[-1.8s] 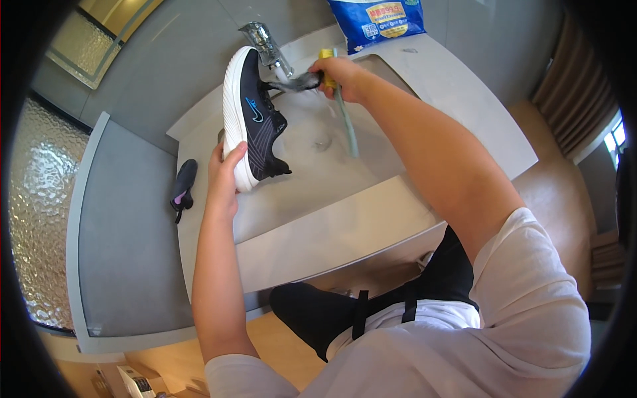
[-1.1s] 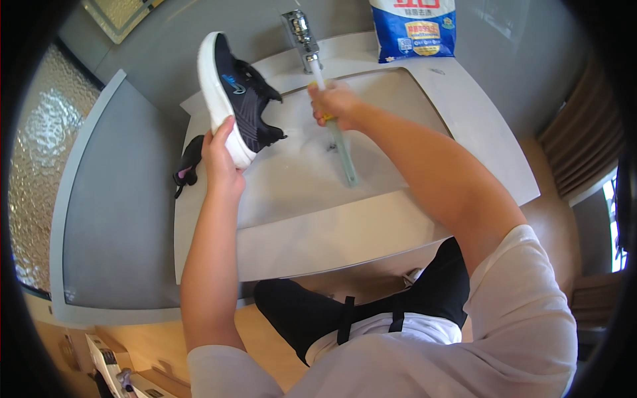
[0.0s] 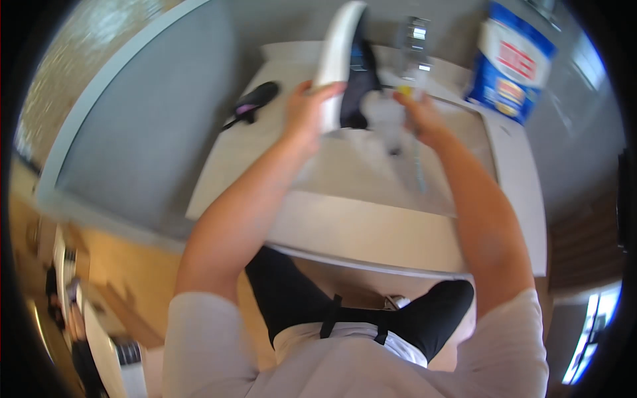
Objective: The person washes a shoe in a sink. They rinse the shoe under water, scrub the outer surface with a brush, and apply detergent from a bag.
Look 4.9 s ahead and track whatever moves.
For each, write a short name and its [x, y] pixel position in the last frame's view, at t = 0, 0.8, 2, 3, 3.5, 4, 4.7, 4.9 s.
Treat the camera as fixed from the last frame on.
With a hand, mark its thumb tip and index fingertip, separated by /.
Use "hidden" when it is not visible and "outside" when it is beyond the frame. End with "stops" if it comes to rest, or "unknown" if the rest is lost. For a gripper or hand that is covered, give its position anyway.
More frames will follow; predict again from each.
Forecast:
black sneaker with white sole: [346, 70] [357, 76] stops
light blue scrub brush with yellow bristles: [413, 139] [411, 133] [417, 135] [420, 131] [414, 132] [426, 137] [429, 134] [414, 137]
right hand: [395, 90]/[419, 92] [411, 78]/[404, 91] [406, 86]/[404, 102] [406, 86]/[404, 103] [404, 96]/[400, 101] [410, 92]/[408, 102] [416, 93]/[411, 103] [407, 98]/[403, 112]

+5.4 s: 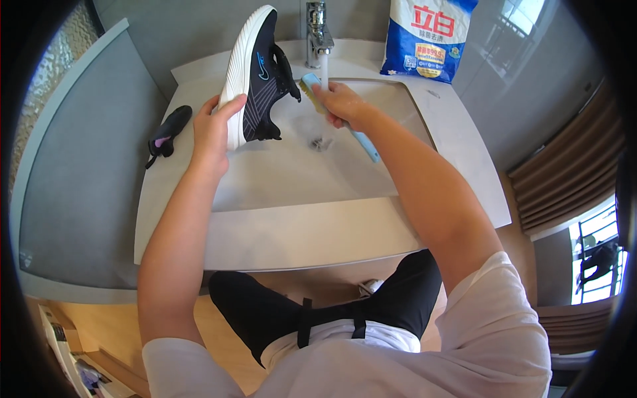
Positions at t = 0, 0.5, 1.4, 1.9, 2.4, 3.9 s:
light blue scrub brush with yellow bristles: [341, 118] [336, 115] [331, 111] [324, 121] [333, 119] [333, 119]
right hand: [309, 91]/[316, 96] [306, 89]/[315, 95] [320, 68]/[316, 82] [321, 72]/[316, 80] [331, 72]/[325, 74] [313, 74]/[319, 81]

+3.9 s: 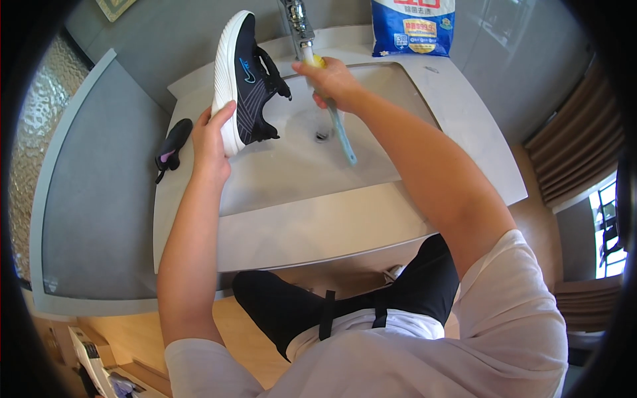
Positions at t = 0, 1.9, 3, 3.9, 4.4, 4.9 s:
black sneaker with white sole: [245, 86] [247, 85] [243, 88] [282, 98] [296, 93] [274, 93]
light blue scrub brush with yellow bristles: [331, 109] [323, 100] [324, 113] [346, 101] [343, 20] [339, 29]
left hand: [232, 102]/[228, 103] [236, 103]/[230, 102] [226, 99]/[239, 102] [250, 101]/[297, 116] [267, 102]/[291, 113] [255, 102]/[277, 109]
right hand: [303, 68]/[311, 74] [311, 64]/[309, 71] [298, 79]/[299, 83] [311, 52]/[309, 71] [318, 24]/[327, 7] [320, 40]/[332, 34]

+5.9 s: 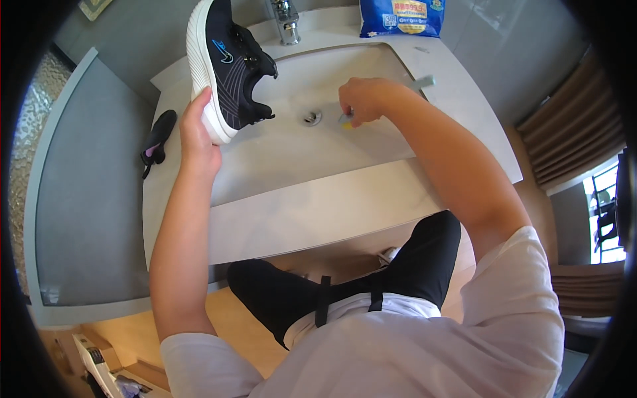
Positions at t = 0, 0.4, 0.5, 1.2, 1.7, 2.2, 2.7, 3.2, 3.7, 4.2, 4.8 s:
light blue scrub brush with yellow bristles: [383, 101] [386, 92] [344, 40] [342, 7] [306, 12] [322, 7] [323, 5] [317, 7] [313, 9] [356, 22] [328, 79]
right hand: [339, 94]/[335, 84] [347, 94]/[341, 83] [341, 66]/[339, 51] outside [274, 10]/[284, 2] outside outside outside [276, 2]/outside [311, 18]/[318, 9] [301, 92]/[301, 75]

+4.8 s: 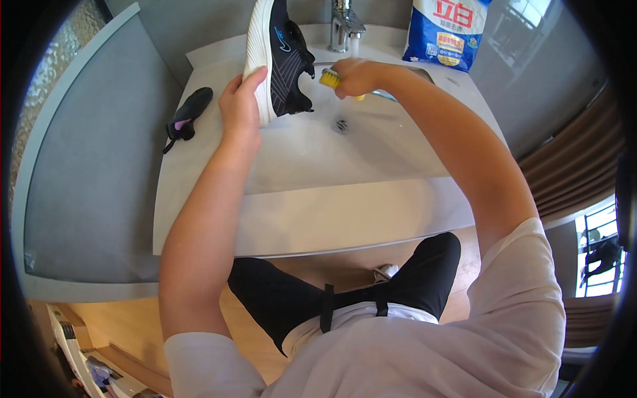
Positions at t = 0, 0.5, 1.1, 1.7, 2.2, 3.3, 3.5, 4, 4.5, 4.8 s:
black sneaker with white sole: [278, 60] [275, 61] [278, 58] [279, 59] [282, 60] [284, 58] [282, 59] [278, 65] [282, 73] [294, 77]
light blue scrub brush with yellow bristles: [366, 89] [363, 87] [379, 104] [382, 80] hidden [403, 109] [402, 38] [417, 21] [418, 34] [411, 81]
chrome faucet lever: [342, 6] [342, 6] [342, 6] [342, 6] [351, 9] [317, 7] stops
left hand: [262, 69]/[259, 72] [264, 67]/[261, 71] [263, 67]/[261, 70] [263, 67]/[263, 70] [264, 67]/[264, 70] [263, 68]/[263, 71] [262, 68]/[262, 71] [259, 69]/[264, 75] [261, 75]/[268, 88] [272, 78]/[279, 92]
right hand: [340, 96]/[339, 80] [343, 97]/[343, 84] [358, 111]/[355, 100] [379, 93]/[362, 71] [367, 3]/outside [379, 114]/[374, 89] [380, 59]/[385, 31] [401, 44]/[402, 29] [390, 41]/[406, 39] [383, 82]/[388, 69]

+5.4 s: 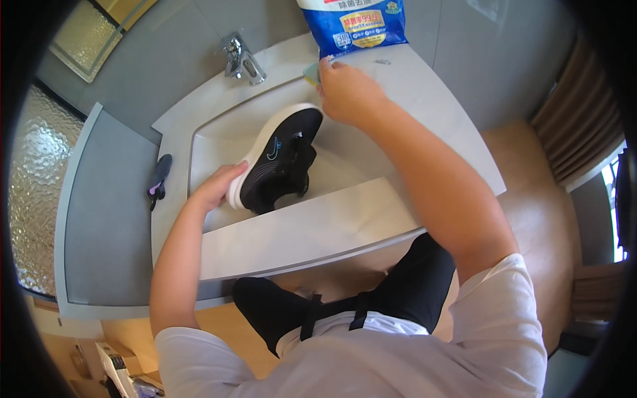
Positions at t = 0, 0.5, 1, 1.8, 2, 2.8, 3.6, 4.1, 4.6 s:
light blue scrub brush with yellow bristles: [323, 82] [351, 110] [316, 102] [265, 162] [277, 164] [292, 163] [280, 175] [282, 173] [290, 172]
blue and white detergent bag: [355, 20] [355, 20] [355, 20] [355, 20] [355, 20] outside [277, 50] [264, 69] [263, 76]
left hand: [245, 161]/[254, 172] [258, 132]/[251, 123] [318, 10]/[308, 16] [233, 104]/[245, 104] [243, 111]/[254, 113] [252, 109]/[277, 113] [250, 110]/[285, 116] [254, 109]/[283, 106] [251, 106]/[284, 105]
right hand: [333, 91]/[330, 68] [329, 116]/[326, 101] [325, 112]/[320, 105] [322, 82]/[325, 91] [362, 47]/[357, 55] [351, 5]/[358, 10] [354, 33]/[368, 26] [346, 33]/[354, 21] [346, 36]/[355, 22]

